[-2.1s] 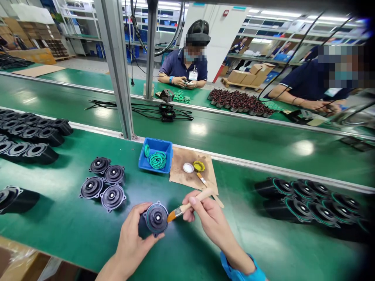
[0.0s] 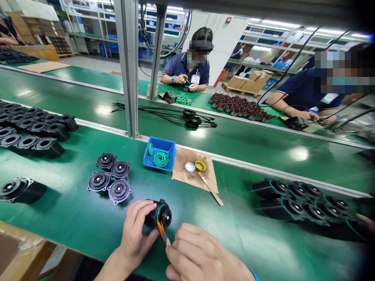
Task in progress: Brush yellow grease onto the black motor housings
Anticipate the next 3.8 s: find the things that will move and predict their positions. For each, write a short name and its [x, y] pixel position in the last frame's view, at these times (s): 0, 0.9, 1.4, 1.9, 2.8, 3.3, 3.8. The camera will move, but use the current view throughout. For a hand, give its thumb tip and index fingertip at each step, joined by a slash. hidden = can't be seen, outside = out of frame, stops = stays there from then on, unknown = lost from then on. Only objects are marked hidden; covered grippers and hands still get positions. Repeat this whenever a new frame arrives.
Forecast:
wooden-handled brush with orange bristles: [166, 240] [224, 206] [221, 206] [218, 206] [172, 196] [279, 178] [232, 167]
black motor housing: [160, 215] [163, 213] [163, 213] [163, 213] [171, 212] [255, 181] [266, 182]
left hand: [154, 218]/[156, 206] [132, 257]/[141, 276] unknown
right hand: [169, 261]/[166, 258] [227, 206]/[215, 197] [221, 206]/[211, 197] [216, 208]/[206, 198] [169, 229]/[170, 205] [243, 175]/[257, 177] [226, 168]/[224, 169]

